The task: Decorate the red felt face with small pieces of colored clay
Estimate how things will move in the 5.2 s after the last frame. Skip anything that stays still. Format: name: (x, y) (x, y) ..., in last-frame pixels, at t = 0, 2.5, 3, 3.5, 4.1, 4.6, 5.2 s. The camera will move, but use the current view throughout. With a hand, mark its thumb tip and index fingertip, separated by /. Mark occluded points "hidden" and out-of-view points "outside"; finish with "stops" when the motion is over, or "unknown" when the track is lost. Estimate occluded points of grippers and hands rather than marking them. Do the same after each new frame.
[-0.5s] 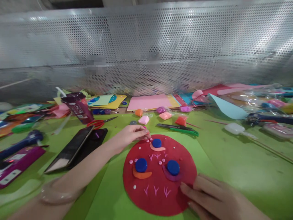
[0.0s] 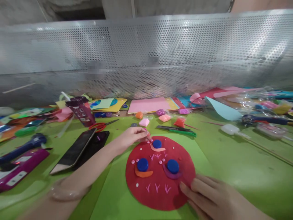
small red clay piece: hidden hidden (150, 132) (154, 135) (154, 136) (155, 139) (156, 139)
left hand: (150, 133)/(149, 136) (150, 131)/(149, 135) (152, 130)/(151, 132) (155, 134)/(153, 137) (155, 133)/(156, 141) (155, 136)/(154, 146) (156, 138)/(155, 146)

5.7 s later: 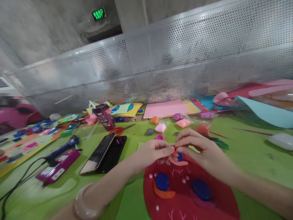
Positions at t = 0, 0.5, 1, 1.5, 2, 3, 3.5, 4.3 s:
left hand: (176, 149)/(172, 157) (178, 151)/(172, 155) (177, 151)/(173, 153) (178, 152)/(174, 152) (177, 153)/(175, 153) (161, 131)/(162, 134) stops
right hand: (178, 146)/(177, 151) (178, 148)/(176, 151) (178, 147)/(176, 151) (178, 149)/(179, 153) (179, 150)/(180, 154) (170, 156)/(167, 161) (165, 161)/(166, 165) (168, 160)/(163, 163)

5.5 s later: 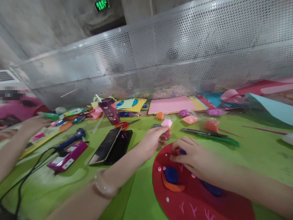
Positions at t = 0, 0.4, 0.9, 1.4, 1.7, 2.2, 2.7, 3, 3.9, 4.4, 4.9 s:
magenta clay lump: (167, 133) (167, 133) (167, 133) (167, 133) (167, 133) (167, 133) (167, 133) (168, 133) (187, 141) (189, 140) (185, 140)
left hand: (169, 127)/(171, 131) (170, 127)/(171, 131) (171, 128)/(171, 132) (174, 129)/(173, 132) (184, 139)/(180, 138) (184, 143)/(181, 148) (165, 129)/(164, 126) (170, 137)/(169, 130) (188, 146)/(189, 136) (189, 147)/(191, 136) (188, 147)/(188, 136)
right hand: (181, 159)/(169, 160) (182, 157)/(170, 160) (181, 159)/(171, 161) (181, 157)/(172, 158) (187, 140)/(182, 136) (184, 148)/(182, 145) (205, 125)/(202, 130) (200, 132)/(195, 135) (189, 140)/(192, 135) (189, 142)/(187, 128) (188, 138)/(191, 140)

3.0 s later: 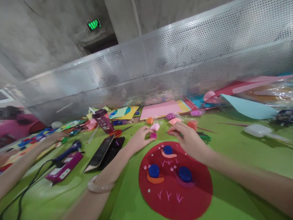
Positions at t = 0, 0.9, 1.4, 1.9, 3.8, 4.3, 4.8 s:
magenta clay lump: (154, 136) (165, 140) (166, 139) (163, 139) (154, 137) stops
left hand: (155, 139)/(155, 133) (166, 144)/(166, 136) stops
right hand: (174, 131)/(170, 134) (166, 138)/(168, 135) (165, 141)/(164, 129) (166, 137)/(168, 139) (191, 109)/(190, 111) (190, 109)/(189, 112) (181, 116)/(179, 119)

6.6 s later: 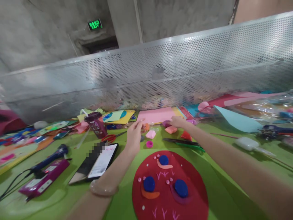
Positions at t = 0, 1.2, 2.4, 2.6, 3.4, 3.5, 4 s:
bag of purple clay: (167, 123) (157, 129) (162, 126) stops
left hand: (143, 120)/(145, 119) (154, 129)/(153, 136) (151, 127)/(153, 124) (154, 126)/(152, 122) (155, 123)/(156, 128) (154, 123)/(155, 130) (156, 125)/(155, 130)
right hand: (168, 120)/(169, 117) (162, 135)/(158, 135) (164, 125)/(162, 126) (162, 123)/(160, 123) (154, 131)/(153, 131) (155, 128)/(154, 129) (156, 124)/(156, 125)

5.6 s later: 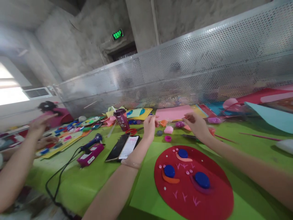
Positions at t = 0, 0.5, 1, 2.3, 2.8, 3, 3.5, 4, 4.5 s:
bag of brown clay: hidden (162, 117) (160, 117) (197, 130) (196, 137) (193, 134) (193, 137) (190, 137) (190, 139)
left hand: (155, 116)/(158, 118) (146, 117)/(148, 116) (152, 118)/(154, 118) (194, 138)/(191, 139) (193, 138)/(194, 142) (187, 132)/(186, 136) (200, 151)/(199, 130) (199, 147)/(195, 130) (200, 149)/(196, 127)
right hand: (183, 118)/(184, 117) (183, 117)/(182, 118) (160, 117)/(161, 113) (194, 133)/(199, 134) (199, 138)/(202, 144) (200, 138)/(204, 144) (204, 137)/(205, 145) (199, 137)/(195, 138) (201, 138)/(195, 140)

